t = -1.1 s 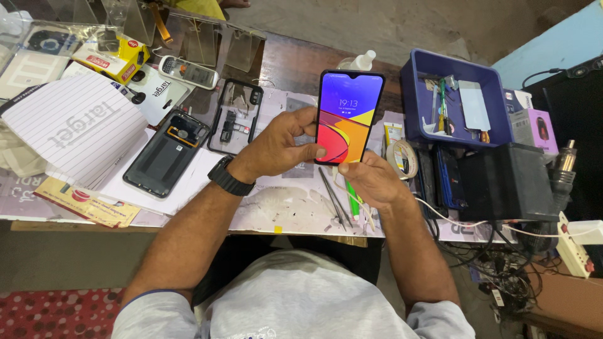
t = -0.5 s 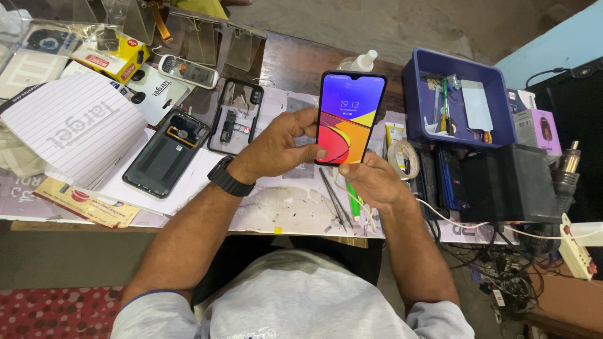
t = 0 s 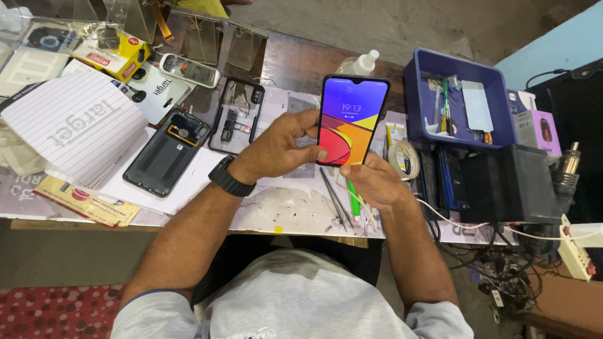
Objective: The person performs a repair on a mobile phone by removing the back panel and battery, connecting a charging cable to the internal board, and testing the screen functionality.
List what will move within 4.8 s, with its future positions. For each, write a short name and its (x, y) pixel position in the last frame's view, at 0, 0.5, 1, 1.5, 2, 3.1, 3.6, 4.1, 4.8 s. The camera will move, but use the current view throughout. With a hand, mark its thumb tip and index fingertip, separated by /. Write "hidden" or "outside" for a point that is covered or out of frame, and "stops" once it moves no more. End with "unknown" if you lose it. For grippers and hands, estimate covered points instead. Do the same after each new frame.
smartphone with exposed battery: (349, 121) (349, 121) (349, 121) (350, 117) (315, 107) (254, 120) (238, 126) (271, 122) (298, 137)
white charging cable: (430, 207) (429, 207) (429, 208) (429, 209) (423, 201) (391, 200) (384, 199) (405, 192) (423, 199)
left hand: (331, 159)/(343, 124) (330, 160)/(342, 124) (330, 159)/(340, 127) (329, 152)/(336, 124) (332, 147)/(318, 93) (254, 103)/(267, 106) (232, 110)/(247, 112) (268, 113)/(280, 114) (307, 130)/(315, 120)
right hand: (344, 167)/(333, 152) (344, 168)/(331, 152) (343, 168)/(331, 152) (345, 170)/(331, 157) (336, 156)/(334, 147) unknown

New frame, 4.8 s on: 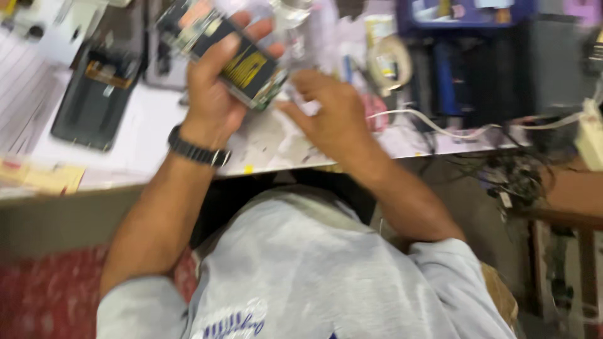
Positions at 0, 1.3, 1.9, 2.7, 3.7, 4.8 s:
white charging cable: (413, 112) (387, 110) (391, 107) (394, 106) (427, 110) (392, 111)
left hand: (229, 42)/(246, 18) (223, 48)/(241, 35) (263, 76)/(250, 58) (268, 87)/(254, 65) (272, 84)/(259, 58) (268, 86)/(259, 67)
right hand: (279, 106)/(294, 79) (274, 98)/(278, 90) (277, 97)/(281, 90) (275, 101)/(280, 92) (277, 97)/(287, 91) (276, 96)/(282, 94)

